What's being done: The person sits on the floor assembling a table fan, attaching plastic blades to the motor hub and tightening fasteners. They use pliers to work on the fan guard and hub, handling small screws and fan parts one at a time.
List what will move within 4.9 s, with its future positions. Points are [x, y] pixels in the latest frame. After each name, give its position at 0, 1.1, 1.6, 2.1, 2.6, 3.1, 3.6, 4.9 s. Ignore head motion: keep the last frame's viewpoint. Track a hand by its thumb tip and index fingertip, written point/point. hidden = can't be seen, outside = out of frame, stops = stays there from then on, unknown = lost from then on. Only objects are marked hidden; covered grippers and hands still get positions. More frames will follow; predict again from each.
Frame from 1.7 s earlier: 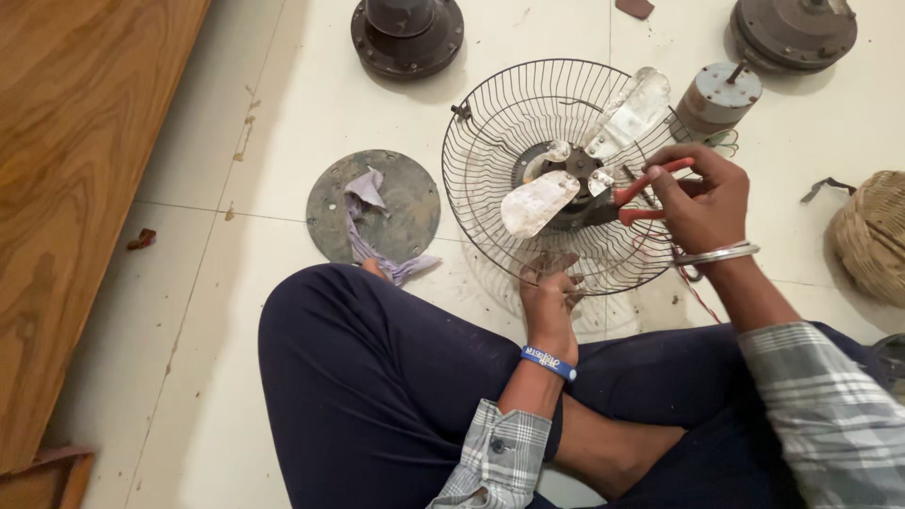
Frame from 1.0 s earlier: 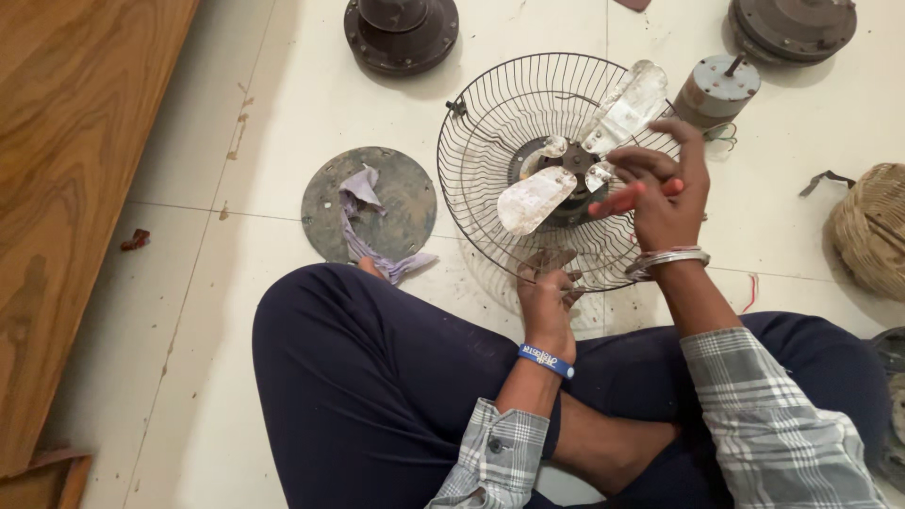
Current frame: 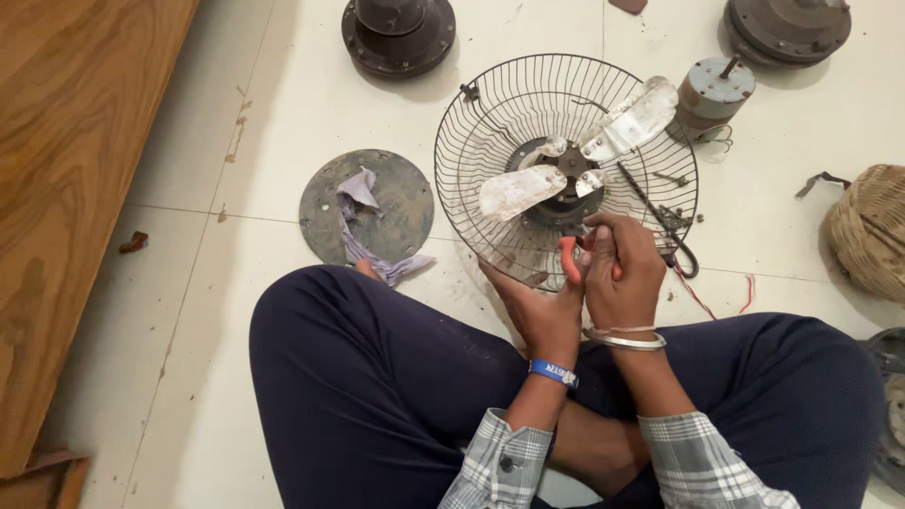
red-handled pliers: [575, 252] [634, 246] [648, 232] [618, 249] [608, 258] [644, 217] [629, 194] [613, 185]
left hand: [586, 257]/[481, 253] [583, 256]/[485, 251] [613, 310]/[592, 305] [609, 251]/[594, 242] [614, 263]/[608, 251] [484, 235]/[430, 220] [520, 266]/[489, 240] [527, 259]/[492, 237]
right hand: [600, 225]/[593, 220] [700, 213]/[683, 208] [729, 211]/[712, 200] [666, 214]/[649, 199] [617, 290]/[596, 202] [668, 204]/[710, 156] [632, 186]/[671, 146] [633, 171]/[637, 143]

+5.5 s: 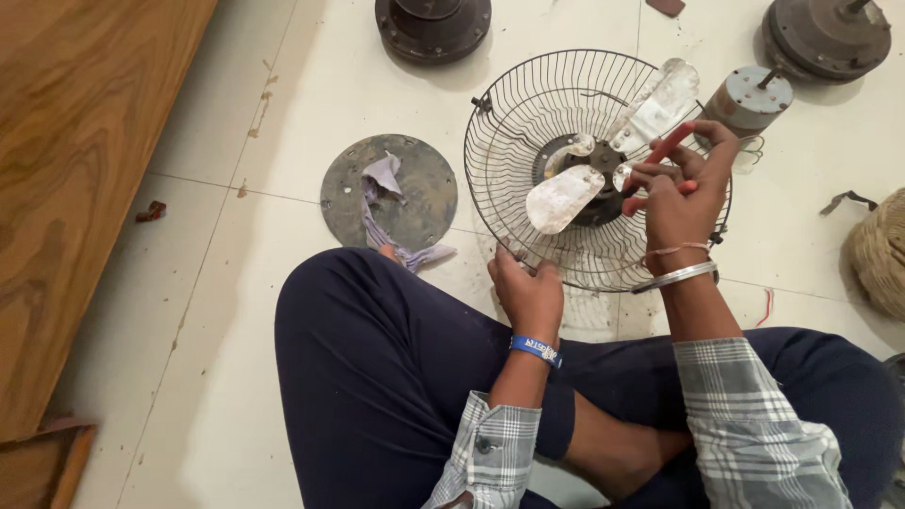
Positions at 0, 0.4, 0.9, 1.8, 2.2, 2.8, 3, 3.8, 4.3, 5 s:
red-handled pliers: [648, 177] [648, 178] [658, 170] [646, 176] [646, 178] [652, 170] [657, 168] [650, 155] [642, 156] [635, 177]
right hand: [659, 180]/[695, 126] [646, 171]/[701, 129] [664, 165]/[686, 134] [643, 173]/[691, 128] [640, 169]/[690, 133] [641, 165]/[687, 128] [640, 164]/[692, 127] [646, 164]/[665, 124] [648, 161]/[652, 123] [651, 183]/[635, 154]

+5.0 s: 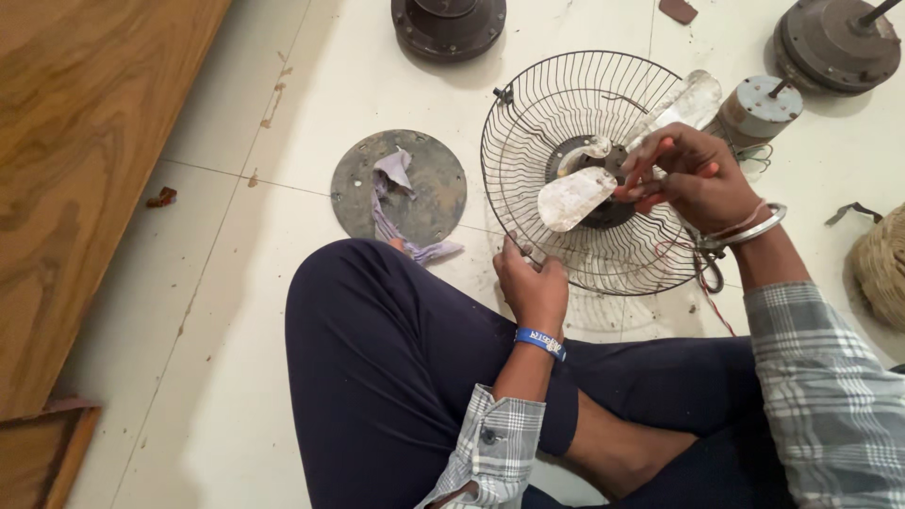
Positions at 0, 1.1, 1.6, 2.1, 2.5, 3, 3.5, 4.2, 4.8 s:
red-handled pliers: [643, 181] [650, 179] [648, 175] [650, 174] [649, 171] [643, 171] [635, 176] [677, 236] [631, 265]
left hand: [552, 254]/[512, 225] [555, 248]/[512, 219] [554, 252]/[512, 226] [552, 252]/[512, 226] [556, 255]/[518, 228] [553, 247]/[523, 217] [554, 248]/[526, 225] [563, 256]/[526, 231] [561, 260]/[528, 238]
right hand: [658, 187]/[644, 158] [638, 176]/[672, 129] [636, 176]/[646, 149] [650, 173]/[666, 128] [635, 166]/[662, 139] [632, 170]/[646, 142] [659, 178]/[632, 158] [708, 251]/[725, 201] [670, 273]/[664, 253]

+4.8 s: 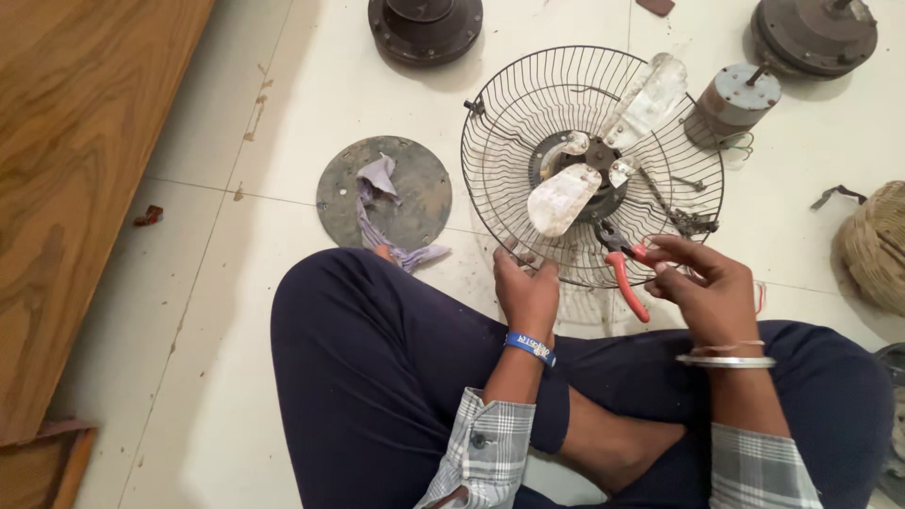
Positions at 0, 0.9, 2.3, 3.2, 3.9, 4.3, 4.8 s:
red-handled pliers: [622, 259] [694, 228] [639, 218] [625, 221] stops
left hand: [552, 257]/[518, 236] [549, 258]/[514, 236] [533, 260]/[505, 234] stops
right hand: [660, 265]/[654, 245] [720, 235]/[662, 222] [655, 235]/[646, 206] [627, 232]/[635, 214] [639, 236]/[642, 219] [650, 244]/[643, 206] [646, 242]/[647, 219]

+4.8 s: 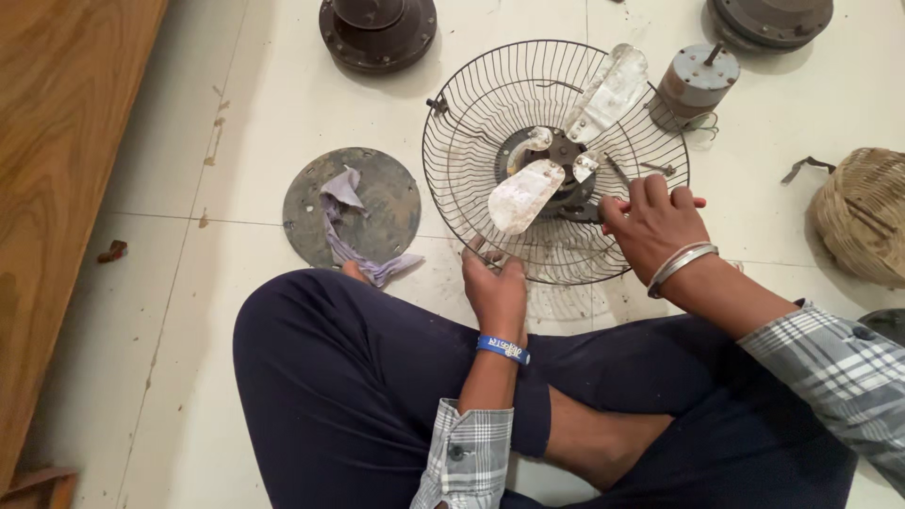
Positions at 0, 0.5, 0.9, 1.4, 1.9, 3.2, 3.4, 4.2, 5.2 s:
red-handled pliers: [604, 213] [601, 212] [601, 209] [600, 202] [604, 194] [594, 218] [600, 212] [623, 207] [615, 210]
left hand: [517, 260]/[485, 234] [516, 256]/[485, 229] [516, 257]/[486, 229] [512, 254]/[483, 226] [512, 251]/[481, 222] [530, 249]/[492, 224] stops
right hand: [624, 230]/[623, 207] [620, 223]/[618, 207] [608, 226]/[617, 204] [617, 216]/[611, 190] [622, 207]/[608, 185] [607, 244]/[610, 209] [623, 231]/[612, 202] [645, 221]/[643, 199] [616, 217]/[641, 207]

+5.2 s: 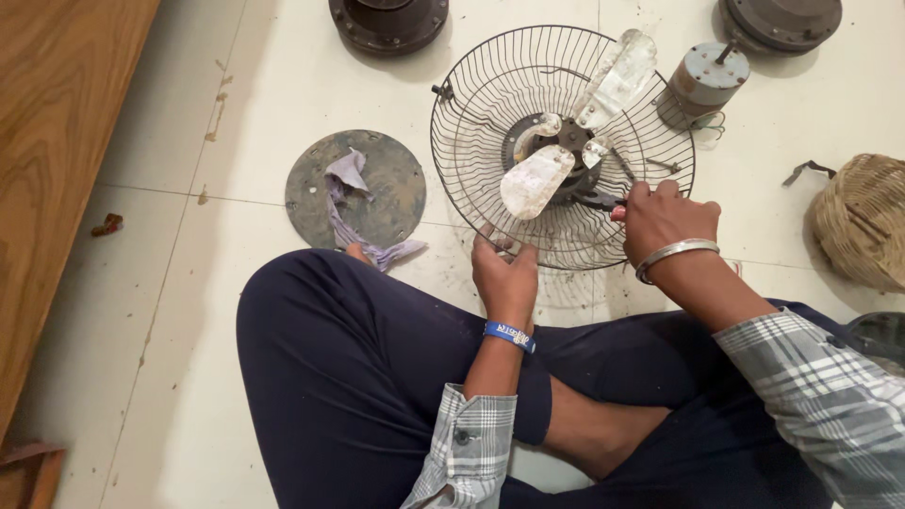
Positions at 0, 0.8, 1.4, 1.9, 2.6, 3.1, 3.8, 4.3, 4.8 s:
red-handled pliers: [617, 206] [617, 207] [611, 209] [611, 208] [607, 208] [610, 206] [612, 200] [617, 192] [616, 178]
left hand: [531, 240]/[493, 216] [534, 239]/[500, 217] [537, 236]/[493, 212] [538, 237]/[497, 213] [533, 235]/[496, 210] [533, 237]/[499, 214] [530, 244]/[502, 219] [528, 244]/[506, 221] [531, 246]/[511, 225]
right hand: [617, 213]/[642, 204] [616, 217]/[645, 197] [615, 217]/[641, 208] [613, 211]/[644, 206] [608, 211]/[635, 203] [633, 230]/[640, 196] [614, 208]/[642, 188] [622, 191]/[636, 164] [619, 171]/[613, 142]

